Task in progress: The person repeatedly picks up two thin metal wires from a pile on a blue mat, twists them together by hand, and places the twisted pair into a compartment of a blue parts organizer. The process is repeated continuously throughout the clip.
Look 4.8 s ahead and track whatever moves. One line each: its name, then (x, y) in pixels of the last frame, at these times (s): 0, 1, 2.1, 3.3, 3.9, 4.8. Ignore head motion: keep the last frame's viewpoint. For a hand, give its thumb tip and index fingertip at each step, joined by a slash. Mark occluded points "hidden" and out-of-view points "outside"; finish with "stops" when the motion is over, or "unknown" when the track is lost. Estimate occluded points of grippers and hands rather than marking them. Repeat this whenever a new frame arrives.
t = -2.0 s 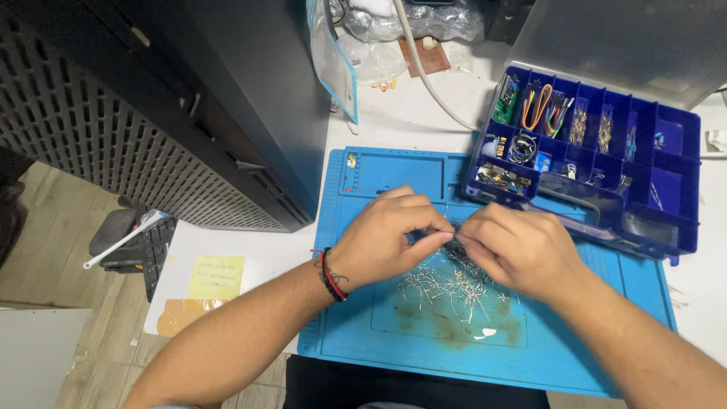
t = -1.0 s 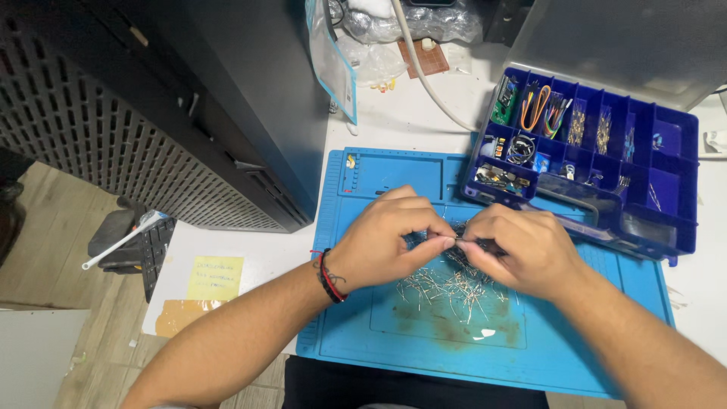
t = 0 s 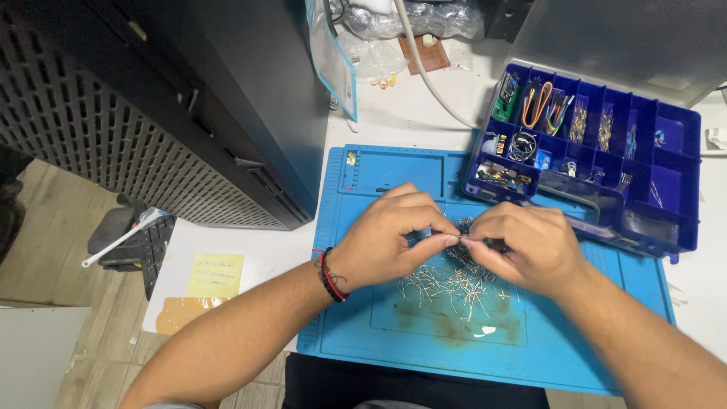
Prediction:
left hand: (453, 239)/(454, 240) (456, 235)/(457, 234) (452, 233)/(458, 231) (448, 230)/(454, 226) (449, 231)/(457, 229) (450, 228)/(461, 221)
right hand: (466, 238)/(472, 240) (465, 240)/(473, 243) (464, 236)/(464, 233) (464, 237)/(464, 235) (472, 231)/(464, 229) (458, 246)/(468, 197)

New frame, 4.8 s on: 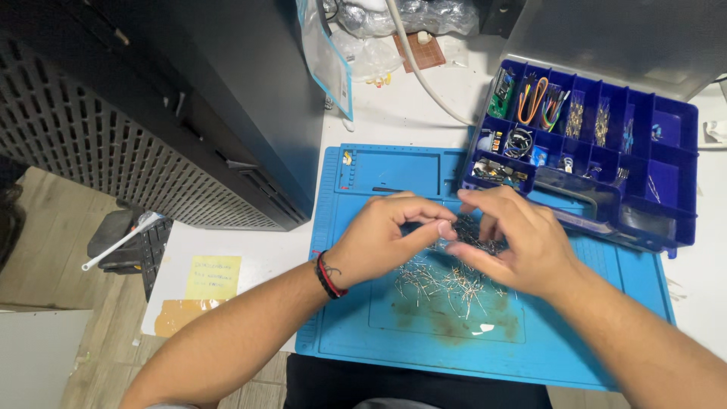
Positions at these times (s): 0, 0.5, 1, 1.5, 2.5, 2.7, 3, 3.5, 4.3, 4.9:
left hand: (446, 225)/(457, 219) (446, 228)/(454, 225) (444, 231)/(450, 229) (443, 230)/(452, 226) (415, 213)/(435, 201) (405, 222)/(426, 211) (417, 227)/(414, 216) (419, 217)/(409, 219) (453, 234)/(453, 220) (449, 234)/(451, 229)
right hand: (455, 244)/(464, 195) (479, 219)/(471, 208) (472, 221)/(467, 225) (470, 223)/(466, 221) (612, 113)/(608, 96) (567, 140)/(563, 121) (506, 186)/(501, 180) (490, 203)/(485, 197) (464, 230)/(463, 229) (462, 230)/(459, 230)

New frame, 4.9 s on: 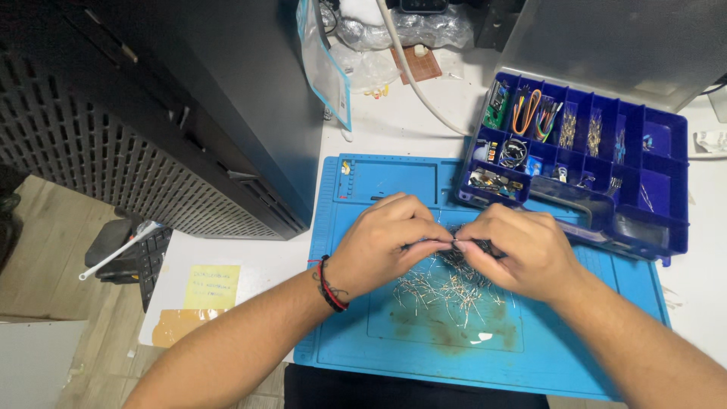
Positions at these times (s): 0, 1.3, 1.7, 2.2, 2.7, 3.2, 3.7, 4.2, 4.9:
left hand: (447, 243)/(449, 239) (437, 259)/(440, 231) (428, 246)/(423, 247) (435, 232)/(430, 235) (453, 244)/(460, 229) (444, 236)/(452, 236) (445, 241)/(453, 242) (453, 242)/(462, 235) (447, 239)/(457, 236)
right hand: (460, 240)/(457, 239) (586, 143)/(590, 130) (461, 261)/(460, 239) (456, 244)/(457, 236) (462, 235)/(459, 235) (464, 240)/(461, 237) (464, 243)/(461, 239) (464, 238)/(465, 238) (464, 237)/(467, 235)

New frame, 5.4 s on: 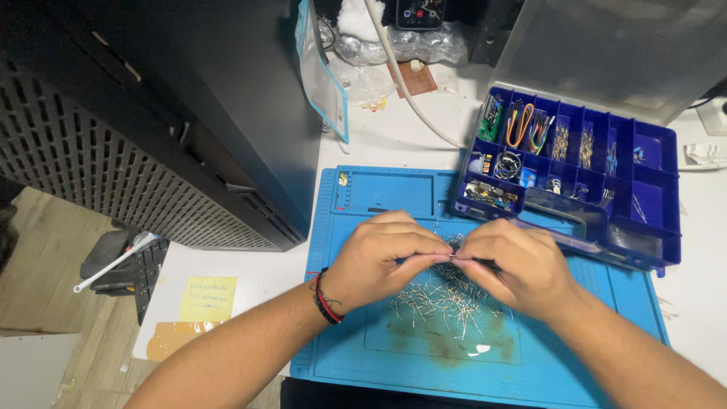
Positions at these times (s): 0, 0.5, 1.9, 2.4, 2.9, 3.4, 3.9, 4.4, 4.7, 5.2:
left hand: (445, 257)/(453, 257) (444, 255)/(451, 255) (423, 244)/(437, 232) (424, 254)/(424, 250) (429, 261)/(429, 250) (432, 247)/(430, 247) (437, 259)/(439, 236) (435, 247)/(438, 243) (436, 250)/(440, 245) (441, 254)/(446, 250)
right hand: (455, 257)/(456, 256) (458, 258)/(459, 257) (484, 237)/(479, 222) (453, 266)/(455, 258) (454, 256)/(454, 252) (453, 252)/(453, 245) (453, 245)/(448, 240) (456, 249)/(450, 239) (452, 249)/(454, 248) (456, 251)/(454, 252)

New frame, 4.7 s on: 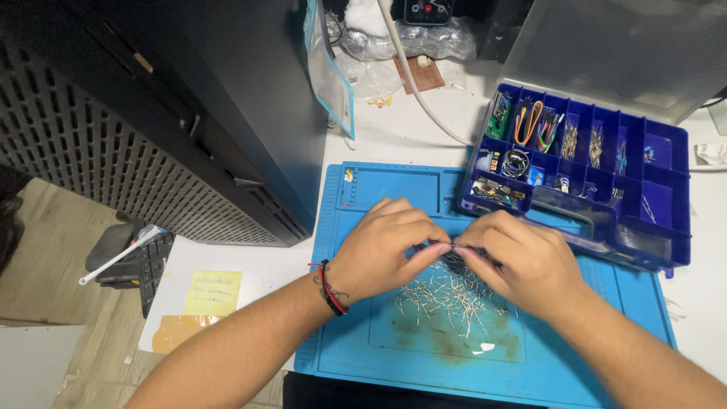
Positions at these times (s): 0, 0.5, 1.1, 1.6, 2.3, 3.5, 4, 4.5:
thin metal wire piece: (453, 245) (456, 249) (460, 260) (457, 253) (452, 255) (455, 249) (454, 244) (454, 242)
left hand: (443, 247)/(447, 243) (449, 251)/(454, 248) (452, 259)/(454, 259) (450, 255)/(456, 251) (446, 256)/(445, 257) (446, 246)/(450, 244) (440, 243)/(445, 239) (440, 238)/(446, 236)
right hand: (460, 247)/(461, 245) (463, 249)/(461, 249) (465, 257)/(465, 260) (467, 247)/(461, 245) (464, 250)/(461, 252) (463, 251)/(460, 250) (467, 245)/(466, 246) (468, 246)/(467, 243)

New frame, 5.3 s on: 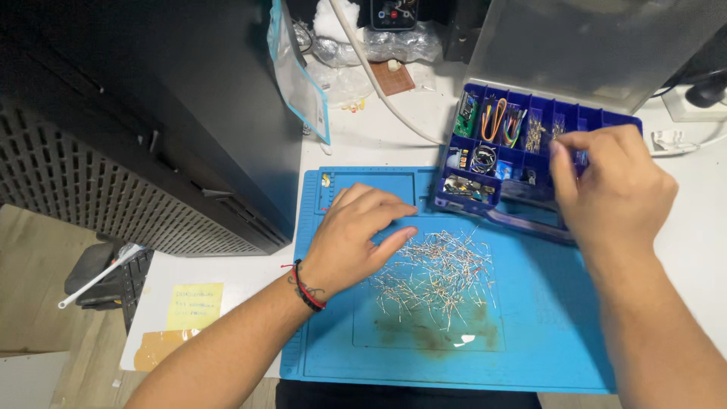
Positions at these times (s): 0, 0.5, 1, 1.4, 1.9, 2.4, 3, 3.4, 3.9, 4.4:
left hand: (413, 233)/(414, 213) (398, 221)/(414, 214) (371, 215)/(407, 231) (379, 220)/(409, 246) (419, 248)/(424, 230) (420, 248)/(422, 248) (425, 249)/(427, 248) stops
right hand: (561, 139)/(566, 142) (575, 138)/(588, 104) (442, 265)/(439, 240) (437, 262)/(442, 251) (441, 248)/(438, 243) (441, 255)/(438, 249) (439, 251)/(438, 249) stops

